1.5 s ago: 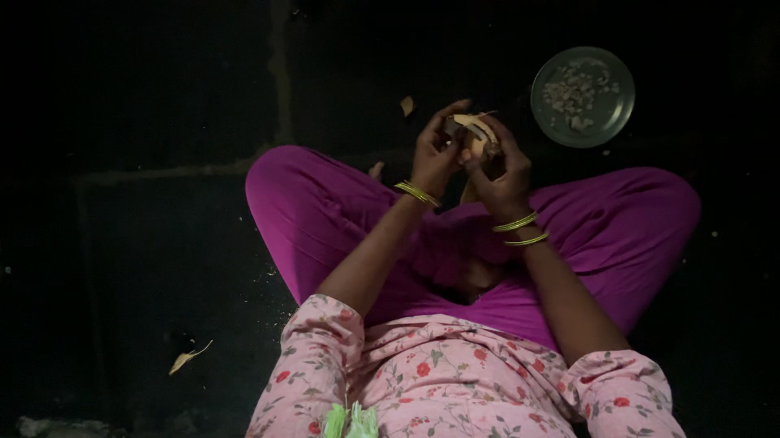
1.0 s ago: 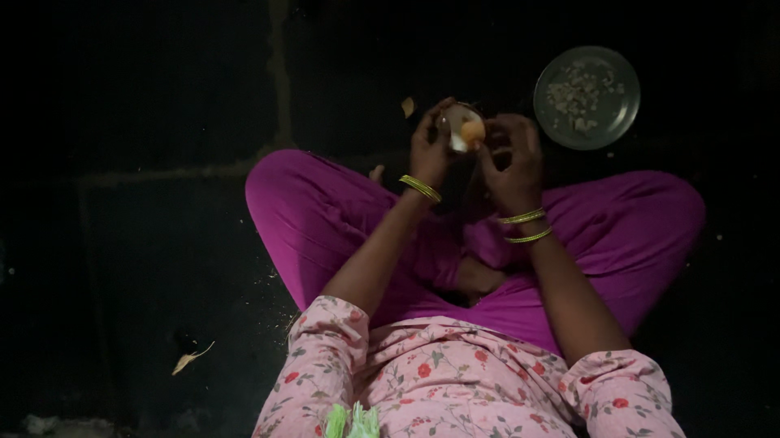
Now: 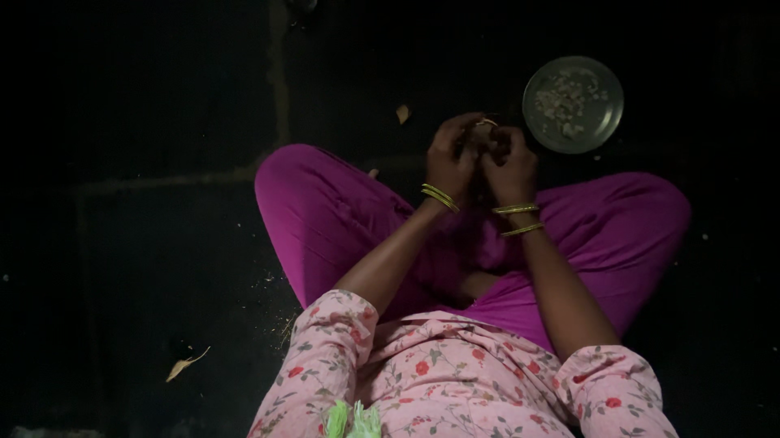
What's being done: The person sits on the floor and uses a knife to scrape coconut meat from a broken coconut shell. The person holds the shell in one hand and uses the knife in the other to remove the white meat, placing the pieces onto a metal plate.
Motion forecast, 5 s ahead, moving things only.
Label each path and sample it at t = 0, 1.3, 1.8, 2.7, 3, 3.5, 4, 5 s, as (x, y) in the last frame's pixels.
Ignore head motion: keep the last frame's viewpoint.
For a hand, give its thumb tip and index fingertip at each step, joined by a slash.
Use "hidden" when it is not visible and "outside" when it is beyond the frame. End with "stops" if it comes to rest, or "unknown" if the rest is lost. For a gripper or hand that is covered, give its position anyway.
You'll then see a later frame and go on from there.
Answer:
large curved coconut piece: (480, 136) (446, 142) (426, 128) (436, 126) stops
small white coconut chunk: hidden (521, 122) (505, 126) (499, 143) (494, 131) stops
left hand: (471, 139)/(476, 114) (432, 139)/(431, 120) (466, 143)/(447, 112) (488, 163)/(470, 120) (484, 134)/(484, 122) (490, 132)/(490, 116) (490, 133)/(491, 119) (487, 133)/(486, 123)
right hand: (485, 147)/(498, 131) (523, 127)/(527, 114) (507, 131)/(511, 115) (500, 140)/(514, 130) (496, 137)/(507, 123) (499, 136)/(510, 120) (500, 135)/(511, 118) (495, 135)/(503, 127)

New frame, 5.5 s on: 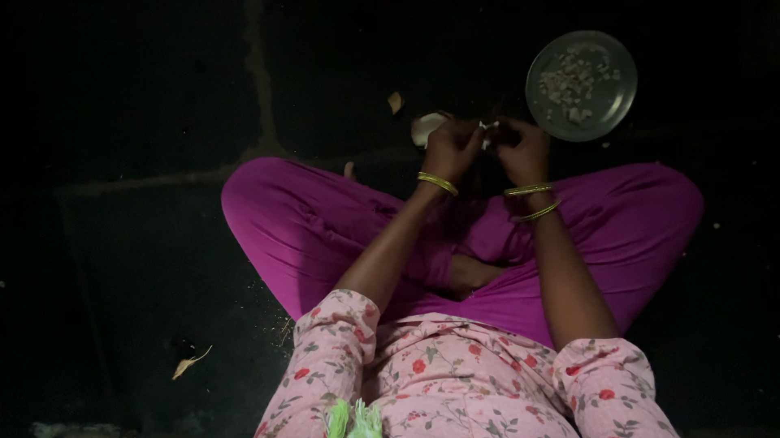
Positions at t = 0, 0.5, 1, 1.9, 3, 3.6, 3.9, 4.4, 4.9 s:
small white coconut chunk: (487, 127) (484, 120) (472, 123) (490, 139) (490, 135) (479, 127) (495, 130) (501, 134) (572, 125)
round metal plate: (581, 86) (581, 86) (582, 91) (554, 105) stops
left hand: (481, 129)/(478, 123) (479, 126)/(478, 113) (468, 121)/(468, 106) (479, 142)/(476, 134) (476, 141)/(478, 129) (473, 127)/(477, 120) (486, 137)/(489, 124) stops
right hand: (494, 141)/(494, 121) (493, 135)/(501, 113) (559, 119)/(570, 99) (501, 149)/(498, 130) (505, 125)/(504, 116) (531, 116)/(527, 110) (497, 144)/(499, 136) (508, 139)/(513, 129) (551, 112)/(563, 98)

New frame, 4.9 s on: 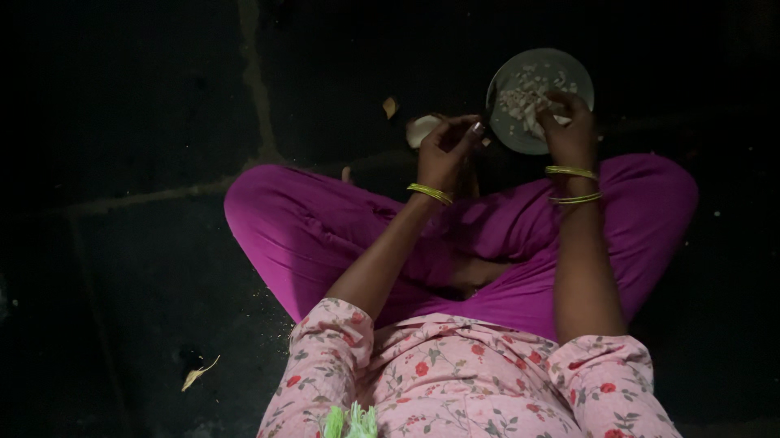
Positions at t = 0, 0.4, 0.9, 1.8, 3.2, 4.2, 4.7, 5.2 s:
small white coconut chunk: (559, 119) (500, 120) (488, 124) (481, 128) hidden (518, 116) (506, 118) (508, 102)
left hand: (478, 132)/(477, 120) (475, 129)/(474, 117) (477, 133)/(477, 120) (466, 138)/(472, 124) (477, 141)/(479, 129) (472, 129)/(465, 114) (497, 122)/(462, 109) (469, 113)/(465, 100)
right hand: (538, 108)/(550, 93) (502, 126)/(502, 110) (492, 125)/(495, 113) (493, 122)/(492, 113) (485, 137)/(484, 144) (506, 120)/(515, 104) (504, 118)/(509, 108) (511, 106)/(515, 98)

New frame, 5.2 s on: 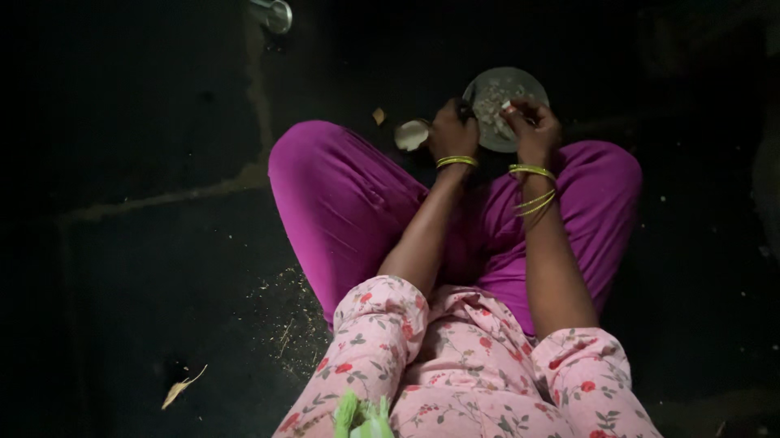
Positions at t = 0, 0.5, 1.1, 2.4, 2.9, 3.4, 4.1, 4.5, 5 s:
small white coconut chunk: (507, 106) (500, 108) (484, 104) hidden hidden hidden (519, 109) (497, 102) (489, 106)
left hand: (468, 115)/(464, 101) (483, 103)/(472, 89) (481, 104)/(481, 95) (469, 112)/(468, 107) (470, 111)/(473, 102) (466, 104)/(467, 98) (465, 110)/(468, 101) (472, 112)/(473, 101) (479, 111)/(478, 102)
right hand: (509, 109)/(514, 102) (500, 109)/(501, 100) (490, 104)/(491, 98) (492, 104)/(489, 100) (481, 114)/(480, 110) (502, 106)/(503, 104) (514, 121)/(519, 91) (498, 105)/(495, 94) (488, 111)/(488, 99)

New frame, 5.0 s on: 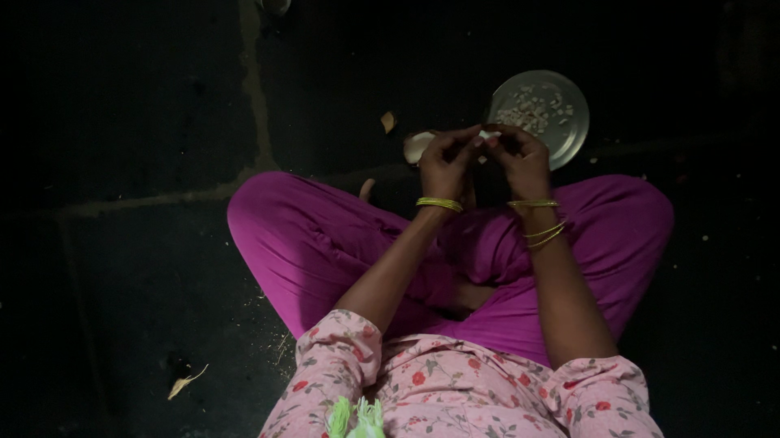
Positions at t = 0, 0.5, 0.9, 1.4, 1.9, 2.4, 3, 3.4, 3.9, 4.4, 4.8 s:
small white coconut chunk: (489, 135) (486, 135) (482, 135) (501, 138) (521, 141) (541, 144) (505, 138) (486, 136) (480, 135) (492, 129) (487, 130)
right hand: (488, 140)/(488, 127) (487, 145)/(485, 129) (489, 144)/(486, 129) (489, 137)/(480, 136) (489, 139)/(485, 141) (545, 124)/(545, 114) (493, 135)/(492, 131) (484, 137)/(484, 128) (484, 135)/(485, 127) (488, 133)/(495, 121) (488, 130)/(492, 121)

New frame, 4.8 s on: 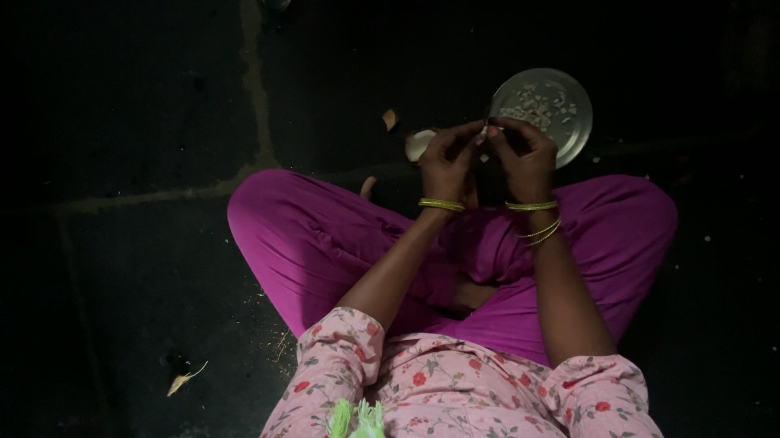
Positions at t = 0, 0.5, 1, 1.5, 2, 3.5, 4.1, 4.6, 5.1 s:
right hand: (490, 130)/(494, 121) (492, 127)/(493, 121) (484, 131)/(487, 124) (495, 130)/(489, 125) (485, 140)/(481, 136) (494, 131)/(495, 122) (493, 130)/(495, 124) (498, 128)/(500, 122) (489, 132)/(487, 133)

